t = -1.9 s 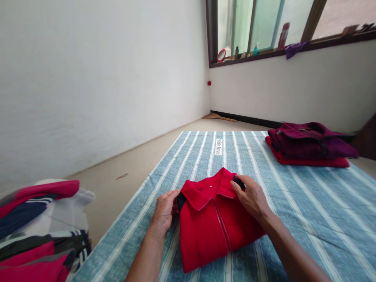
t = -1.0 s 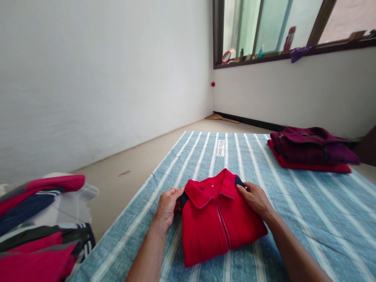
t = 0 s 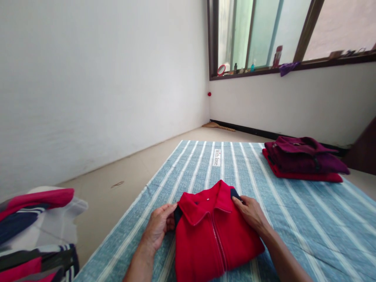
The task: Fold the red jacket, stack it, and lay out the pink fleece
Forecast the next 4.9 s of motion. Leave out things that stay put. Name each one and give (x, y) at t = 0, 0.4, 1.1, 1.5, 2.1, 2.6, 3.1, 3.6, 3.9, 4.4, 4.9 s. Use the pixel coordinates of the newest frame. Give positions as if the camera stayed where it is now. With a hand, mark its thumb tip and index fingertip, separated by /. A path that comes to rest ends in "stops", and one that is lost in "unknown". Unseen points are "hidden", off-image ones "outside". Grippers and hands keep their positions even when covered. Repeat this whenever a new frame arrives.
left hand: (180, 205)/(177, 211) (181, 211)/(179, 215) (182, 212)/(179, 215) (182, 210)/(178, 219) (184, 217)/(179, 221) (181, 221)/(177, 227) (184, 225)/(179, 228) (185, 224)/(179, 225) (184, 226)/(178, 234) (186, 228)/(179, 231) (186, 233)/(183, 237)

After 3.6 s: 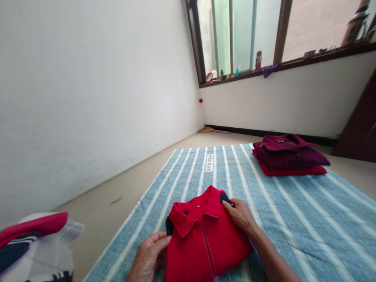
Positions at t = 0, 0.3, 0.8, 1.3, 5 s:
left hand: (176, 236)/(172, 238) (174, 238)/(170, 247) (176, 241)/(172, 244) (177, 245)/(176, 250) unknown

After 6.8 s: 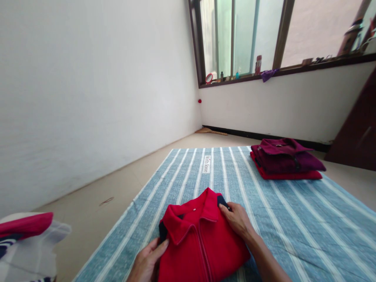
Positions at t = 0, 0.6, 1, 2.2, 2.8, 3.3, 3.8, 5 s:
red zip-up jacket: (201, 239) (200, 238) (201, 235) (199, 224) (200, 224) (199, 223) (194, 219) (200, 225)
left hand: (169, 240)/(168, 232) (170, 234)/(169, 233) (169, 225)/(168, 224) (179, 203)/(180, 197) stops
right hand: (220, 204)/(224, 216) (220, 204)/(225, 216) (220, 204)/(223, 216) (222, 197)/(219, 203) (223, 198)/(220, 200) (222, 199)/(219, 197) (206, 214)/(203, 197) (228, 194)/(222, 199)

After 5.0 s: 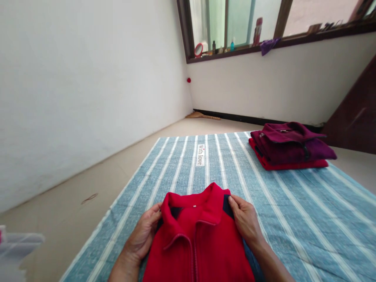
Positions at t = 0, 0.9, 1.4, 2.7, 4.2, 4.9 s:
red zip-up jacket: (196, 240) (197, 247) stops
right hand: (229, 196)/(221, 201) (224, 204)/(225, 200) (222, 206)/(224, 197) (224, 200)/(220, 201) (226, 202)/(227, 204) (225, 203)/(231, 219)

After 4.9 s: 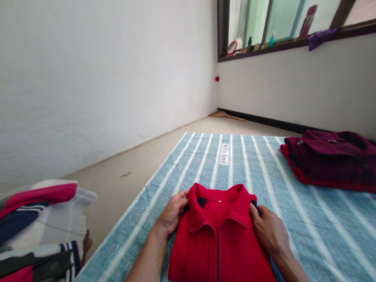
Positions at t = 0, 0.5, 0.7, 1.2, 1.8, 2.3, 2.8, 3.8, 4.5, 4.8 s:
right hand: (249, 203)/(254, 220) (249, 203)/(253, 221) (250, 203)/(253, 221) (249, 203)/(253, 220) (249, 202)/(253, 220) (249, 202)/(253, 219) (249, 202)/(253, 220) (252, 203)/(254, 202) (246, 210)/(241, 204) (246, 210)/(240, 204)

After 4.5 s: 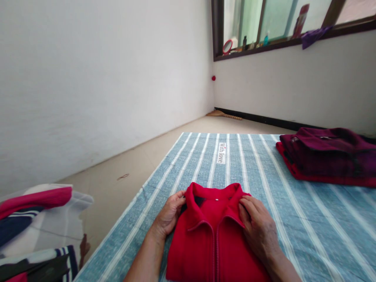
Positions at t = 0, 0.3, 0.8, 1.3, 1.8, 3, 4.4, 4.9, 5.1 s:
left hand: (193, 199)/(194, 194) (193, 199)/(194, 194) (193, 199)/(193, 195) (193, 199)/(193, 195) (193, 199)/(193, 195) (192, 199)/(192, 194) (193, 198)/(192, 195) (190, 201)/(195, 198) (191, 203)/(197, 202)

